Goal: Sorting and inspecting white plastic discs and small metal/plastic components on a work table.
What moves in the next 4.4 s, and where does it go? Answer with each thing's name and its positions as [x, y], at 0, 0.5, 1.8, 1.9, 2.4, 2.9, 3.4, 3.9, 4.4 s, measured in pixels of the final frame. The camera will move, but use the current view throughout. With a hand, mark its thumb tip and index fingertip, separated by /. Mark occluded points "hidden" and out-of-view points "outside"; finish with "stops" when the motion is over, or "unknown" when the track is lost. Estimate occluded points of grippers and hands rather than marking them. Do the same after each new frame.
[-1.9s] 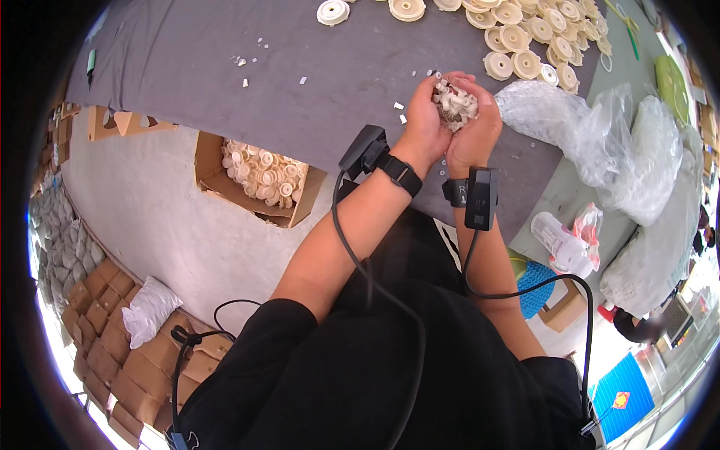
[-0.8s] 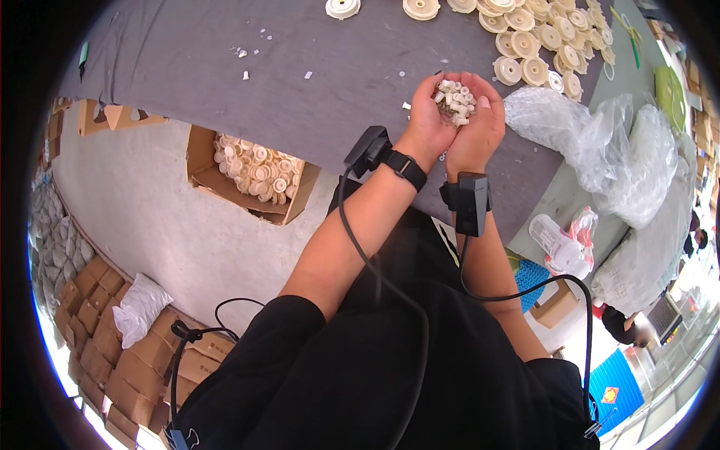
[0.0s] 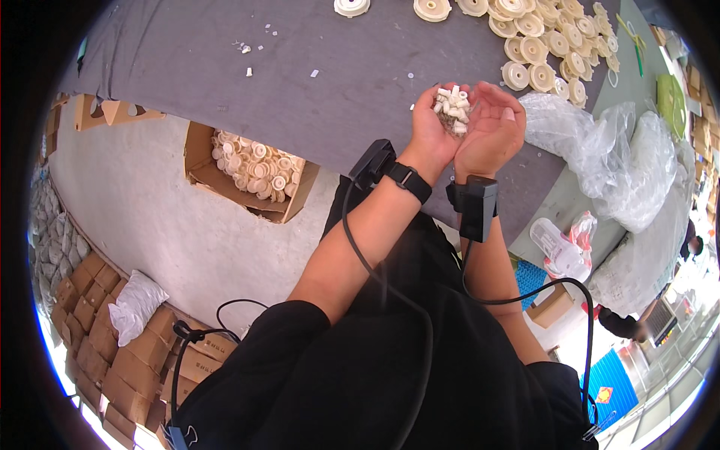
handful of white plastic parts and metal springs: [452, 109] [420, 88] [378, 78] [378, 76] [369, 77] [362, 79] [360, 80] [348, 84] [342, 84]
left hand: [438, 86]/[452, 87] [405, 68]/[413, 64] [360, 64]/[368, 56] [359, 62]/[368, 55] [352, 61]/[360, 55] [346, 65]/[354, 59] [341, 67]/[350, 61] [329, 72]/[338, 64] [324, 71]/[332, 65]
right hand: [505, 111]/[497, 90] [498, 136]/[507, 129] [482, 95]/[490, 96] [489, 93]/[494, 95] [502, 84]/[504, 87] [498, 89]/[496, 92] [493, 104]/[487, 102] [414, 81]/[428, 75] [448, 94]/[444, 93]

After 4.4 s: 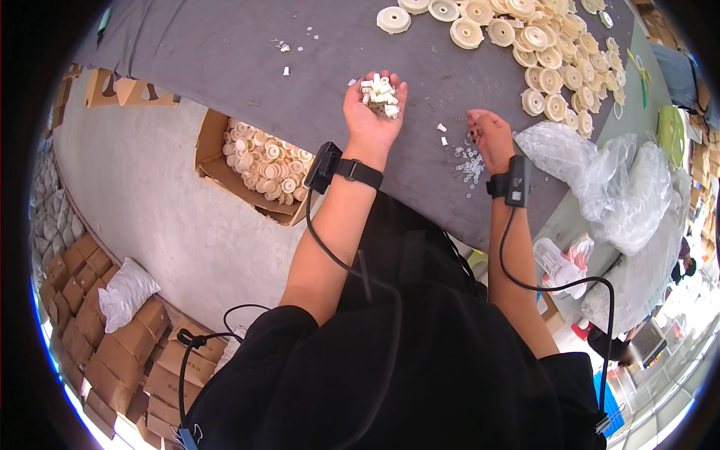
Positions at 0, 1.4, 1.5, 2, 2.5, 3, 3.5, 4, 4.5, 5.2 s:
handful of white plastic parts and metal springs: [379, 96] [381, 98] [382, 97] [381, 99] [381, 102] [382, 101] [404, 112] [457, 131] [459, 130] [434, 110]
small white plastic piece: [443, 141] [443, 141] [443, 141] [444, 139] [488, 155] [499, 154] [510, 153] [503, 144] hidden hidden
left hand: [363, 81]/[373, 76] [366, 84]/[375, 79] [366, 84]/[376, 79] [365, 85]/[376, 81] [366, 87]/[375, 83] [367, 87]/[376, 83] [391, 96]/[401, 92] [447, 106]/[459, 109] [450, 105]/[462, 107] [418, 90]/[428, 88]
right hand: [473, 118]/[469, 116] [514, 128]/[500, 141] [510, 129]/[495, 140] [446, 141]/[453, 135] [490, 143]/[483, 153] [514, 148]/[502, 147] [519, 135]/[516, 134] [519, 125]/[505, 120] [513, 125]/[493, 118] [486, 156]/[507, 136]

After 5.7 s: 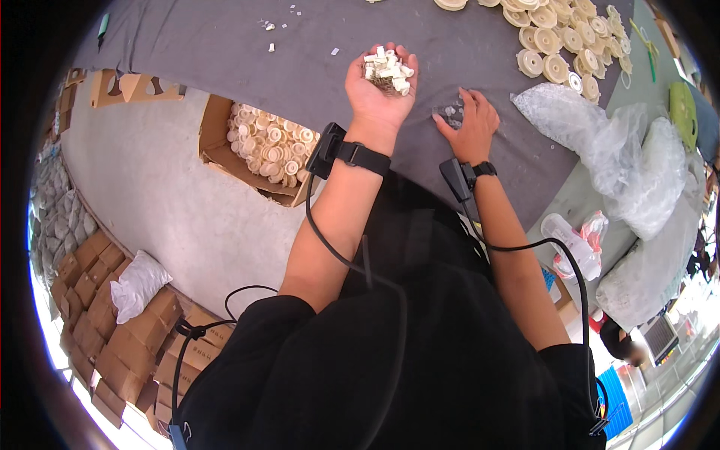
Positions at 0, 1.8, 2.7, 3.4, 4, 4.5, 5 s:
handful of white plastic parts and metal springs: [387, 71] [350, 134] hidden [383, 112] [400, 110] [418, 190] [471, 314]
bunch of small clear washers: [454, 115] [464, 132] [486, 112] [524, 138] [522, 171] [486, 318] [473, 403]
left hand: [368, 57]/[377, 49] [333, 118]/[340, 115] unknown
right hand: [440, 118]/[464, 92] [462, 117]/[471, 115] [478, 95]/[480, 104] [528, 120]/[525, 124] [530, 135]/[520, 159] [513, 271]/[496, 288] [489, 380]/[475, 385]

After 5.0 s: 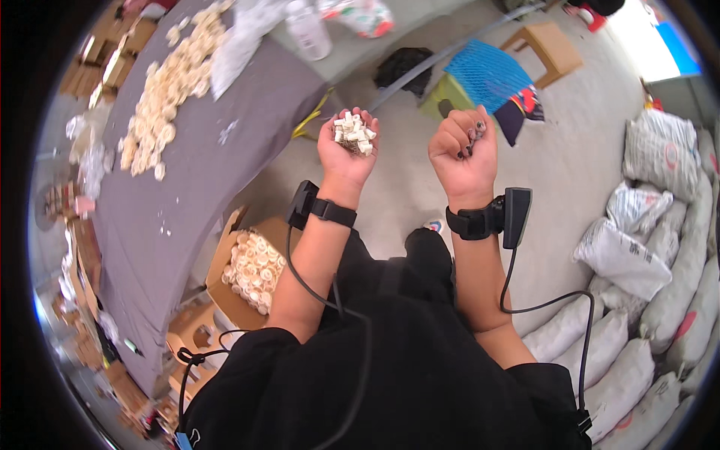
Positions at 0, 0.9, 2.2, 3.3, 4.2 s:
handful of white plastic parts and metal springs: [354, 133] [626, 128] [647, 47] outside outside
bunch of small clear washers: [477, 132] [636, 156] [652, 60] outside outside
left hand: [340, 119]/[346, 114] [622, 110]/[626, 116] [641, 38]/[645, 41] outside outside
right hand: [482, 108]/[483, 133] [643, 155]/[639, 157] [652, 55]/[653, 57] outside outside

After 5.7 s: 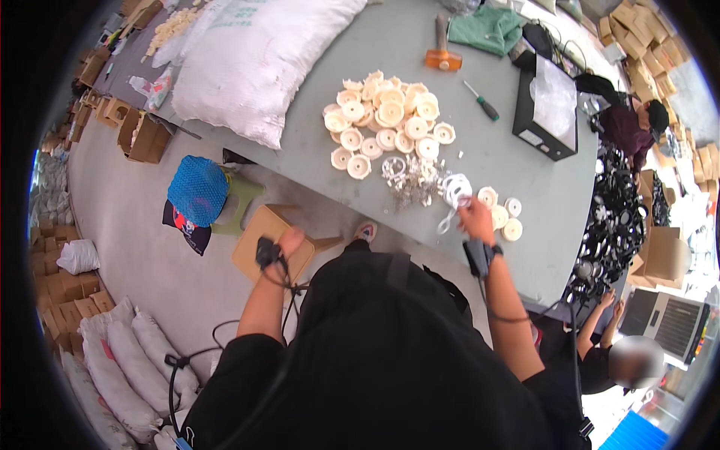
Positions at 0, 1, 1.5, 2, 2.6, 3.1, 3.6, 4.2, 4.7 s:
thin white ring: [444, 225] [407, 229] [397, 231] [397, 231] [402, 230] [392, 233] [404, 270] [464, 220] [471, 218]
left hand: [289, 245]/[286, 247] [308, 291]/[307, 286] [293, 278]/[284, 270] [291, 276]/[279, 272] [289, 277]/[277, 272] [286, 279]/[274, 274] [295, 287]/[285, 278] [338, 342]/[336, 342] [289, 352]/[294, 352]
right hand: [453, 207]/[454, 198] [409, 283]/[412, 277] [399, 245]/[406, 241] [404, 232]/[407, 230] [405, 234]/[411, 228] [396, 240]/[398, 236] [419, 274]/[419, 271] [477, 218]/[476, 224] [394, 250]/[394, 254]

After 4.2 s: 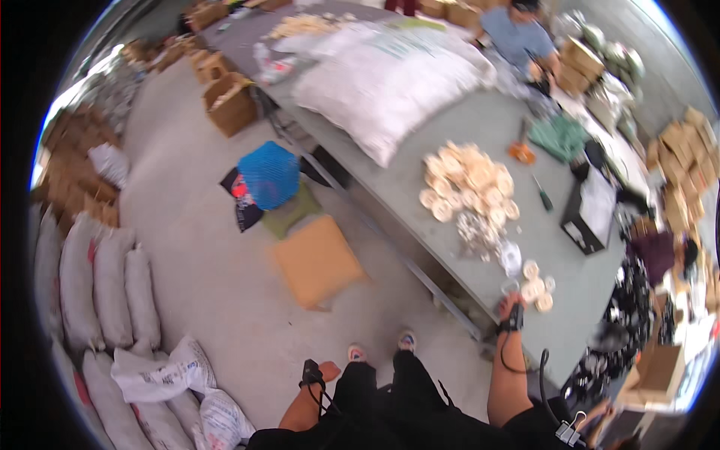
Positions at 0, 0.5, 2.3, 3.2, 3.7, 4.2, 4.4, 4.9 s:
left hand: [341, 370]/[338, 370] [291, 356]/[294, 359] [197, 116]/[200, 116] [243, 58]/[246, 60] [254, 61]/[256, 62] [254, 59]/[256, 61] [256, 57]/[258, 59] [261, 58]/[260, 59]
right hand: [518, 292]/[516, 297] [437, 302]/[435, 305] [228, 153]/[233, 152] [272, 61]/[275, 60] [289, 63]/[291, 65] [296, 65]/[298, 69] [287, 61]/[288, 63] [257, 56]/[260, 57]

